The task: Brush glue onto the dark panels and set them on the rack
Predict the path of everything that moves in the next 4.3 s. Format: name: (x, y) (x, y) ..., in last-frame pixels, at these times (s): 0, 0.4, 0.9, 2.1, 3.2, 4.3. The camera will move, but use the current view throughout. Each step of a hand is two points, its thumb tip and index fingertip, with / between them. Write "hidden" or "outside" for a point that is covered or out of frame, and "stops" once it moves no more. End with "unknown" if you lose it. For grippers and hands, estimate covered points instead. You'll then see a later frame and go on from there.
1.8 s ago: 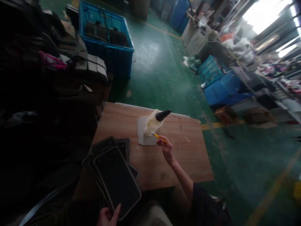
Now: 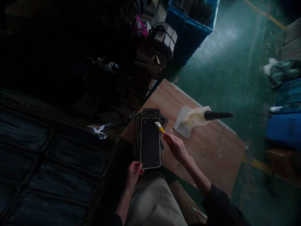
yellow-handled glue brush: (163, 131) (159, 134) (156, 164) (147, 130) (156, 167) (156, 151)
right hand: (165, 140)/(161, 134) (161, 144)/(158, 138) (161, 171)/(156, 167) (151, 137)/(149, 132) (162, 167)/(160, 165) (162, 154)/(159, 152)

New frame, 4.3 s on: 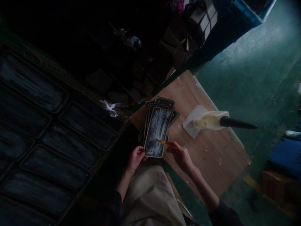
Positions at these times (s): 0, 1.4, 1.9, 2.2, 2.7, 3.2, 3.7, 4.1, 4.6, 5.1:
yellow-handled glue brush: (164, 143) hidden hidden hidden (169, 127) (167, 123) (161, 153) (166, 113) (158, 150) (153, 140)
dark rectangular panel: (158, 131) (113, 152) (72, 148) (72, 150) (73, 146) stops
left hand: (146, 151)/(144, 150) (89, 191)/(96, 169) (79, 175)/(76, 168) (81, 175)/(77, 172) (118, 168)/(116, 168) (150, 149)/(150, 156) stops

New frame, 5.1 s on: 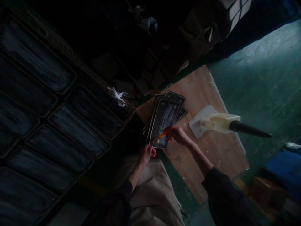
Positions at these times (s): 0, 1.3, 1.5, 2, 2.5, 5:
yellow-handled glue brush: (161, 136) (174, 107) (169, 118) (161, 151) (169, 150) hidden
dark rectangular panel: (163, 124) (163, 124) (163, 123) (163, 123) (164, 124) (94, 115)
left hand: (154, 145)/(153, 149) (154, 145)/(153, 149) (154, 145)/(152, 148) (155, 144)/(153, 148) (156, 145)/(154, 148) (106, 149)/(107, 142)
right hand: (167, 130)/(164, 134) (179, 116)/(175, 112) (171, 126)/(168, 123) (167, 158)/(164, 154) (177, 154)/(173, 151) unknown

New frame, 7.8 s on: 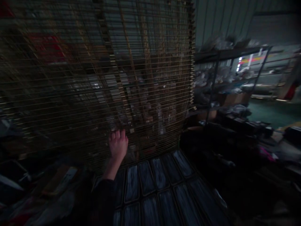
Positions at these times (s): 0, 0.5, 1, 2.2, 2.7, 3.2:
left hand: (126, 137)/(124, 130) outside outside unknown

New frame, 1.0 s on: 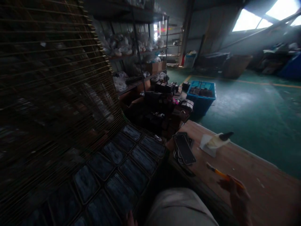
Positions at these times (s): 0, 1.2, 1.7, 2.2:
yellow-handled glue brush: (223, 176) (234, 187) outside outside
right hand: (230, 180)/(228, 176) (246, 191)/(240, 191) outside outside

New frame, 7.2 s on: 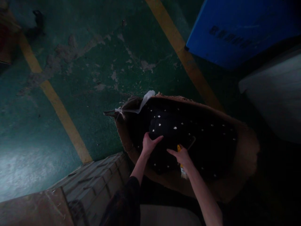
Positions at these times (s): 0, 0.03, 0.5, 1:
yellow-handled glue brush: (182, 161) (182, 162) (186, 165) (191, 166)
stack of black studded panels: (169, 135) (170, 135) (174, 138) (176, 138)
left hand: (161, 137)/(152, 133) (161, 137)/(152, 133) (169, 142)/(159, 135) (171, 145)/(164, 134)
right hand: (167, 149)/(172, 144) (167, 149)/(172, 144) (172, 151)/(178, 149) (175, 155)/(179, 149)

